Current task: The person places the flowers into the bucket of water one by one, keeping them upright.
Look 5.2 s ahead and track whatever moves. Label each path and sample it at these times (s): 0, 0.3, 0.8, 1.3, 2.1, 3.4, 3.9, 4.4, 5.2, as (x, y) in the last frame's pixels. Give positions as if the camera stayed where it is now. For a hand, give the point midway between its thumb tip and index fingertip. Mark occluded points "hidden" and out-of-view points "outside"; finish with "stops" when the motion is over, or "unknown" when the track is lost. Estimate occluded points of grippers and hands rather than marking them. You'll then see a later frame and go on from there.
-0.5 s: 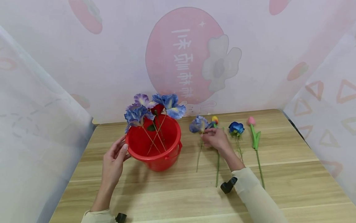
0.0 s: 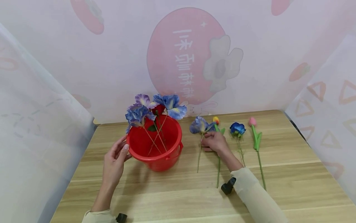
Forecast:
blue iris flower: (201, 127) (201, 126) (208, 110) (207, 94) (181, 72) (155, 86) (151, 91) (147, 99) (148, 103)
right hand: (195, 138) (194, 138) (198, 125) (197, 112) (174, 96) (151, 105) (149, 109) (147, 116) (149, 118)

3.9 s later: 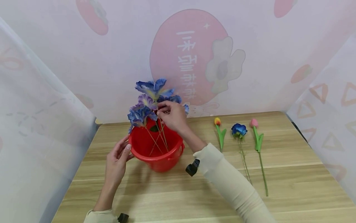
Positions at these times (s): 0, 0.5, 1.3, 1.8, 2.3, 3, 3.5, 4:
blue iris flower: (154, 92) (149, 99) (150, 104) stops
right hand: (151, 109) (150, 116) (152, 119) (159, 119) (176, 121) (205, 128) (214, 137) (217, 144)

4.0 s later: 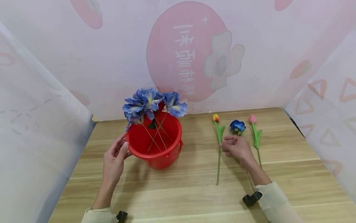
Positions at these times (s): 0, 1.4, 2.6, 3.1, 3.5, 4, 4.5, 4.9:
yellow-orange tulip: (220, 137) (218, 138) (198, 101) (178, 87) (174, 83) (169, 86) (168, 96) (167, 101)
right hand: (215, 141) (214, 145) (191, 113) (173, 102) (167, 96) (163, 98) (163, 107) (162, 113)

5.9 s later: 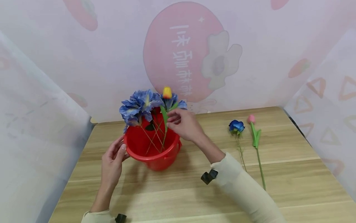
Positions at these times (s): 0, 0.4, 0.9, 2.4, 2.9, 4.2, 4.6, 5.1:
blue rose: (236, 128) (236, 128) (236, 128) (236, 128) (233, 124) (213, 86) (204, 76) (192, 69)
right hand: (161, 120) (188, 119) (226, 126) (232, 149) (232, 147) (206, 116) (197, 110) (186, 104)

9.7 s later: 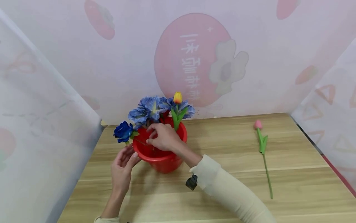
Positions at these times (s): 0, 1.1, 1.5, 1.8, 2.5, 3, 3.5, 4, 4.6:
pink tulip: (263, 146) (263, 146) (263, 146) (263, 146) (263, 146) (263, 146) (262, 145) (259, 139) (239, 121)
right hand: (141, 136) (214, 123) (240, 126) (253, 132) (264, 145) (260, 151) (256, 153) (257, 150) (235, 130)

